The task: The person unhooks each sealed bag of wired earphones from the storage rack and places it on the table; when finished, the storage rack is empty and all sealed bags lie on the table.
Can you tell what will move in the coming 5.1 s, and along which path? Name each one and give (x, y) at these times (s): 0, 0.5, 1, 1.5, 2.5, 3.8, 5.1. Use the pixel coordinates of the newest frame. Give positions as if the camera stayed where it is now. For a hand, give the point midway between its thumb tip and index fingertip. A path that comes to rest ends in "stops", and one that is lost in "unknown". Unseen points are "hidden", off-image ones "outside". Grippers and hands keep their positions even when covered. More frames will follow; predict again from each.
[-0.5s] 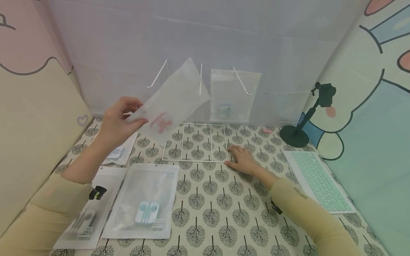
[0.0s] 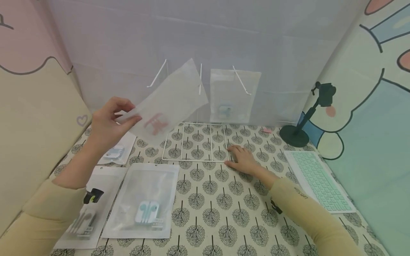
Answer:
sealed bag with pink earphones: (168, 102) (164, 105) (161, 107) (159, 108) (157, 112) (147, 162) (189, 189)
left hand: (134, 113) (125, 110) (122, 110) (117, 111) (115, 113) (119, 162) (166, 189)

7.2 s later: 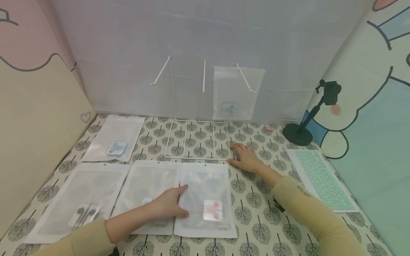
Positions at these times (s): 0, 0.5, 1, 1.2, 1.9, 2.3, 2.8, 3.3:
left hand: (188, 200) (182, 179) (168, 141) (168, 142) (167, 146) stops
right hand: (228, 153) (227, 153) (227, 153) (227, 153) (228, 153) (234, 143) (249, 107) (246, 98)

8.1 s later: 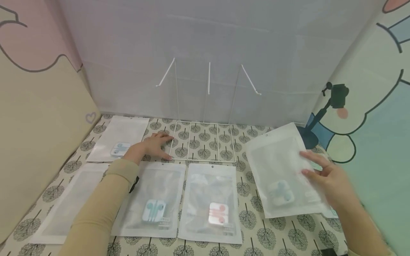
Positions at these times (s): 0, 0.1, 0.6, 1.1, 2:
sealed bag with blue earphones: (287, 172) (285, 177) (277, 193) (275, 195) (270, 200)
right hand: (299, 162) (296, 166) (287, 178) (287, 186) (284, 202)

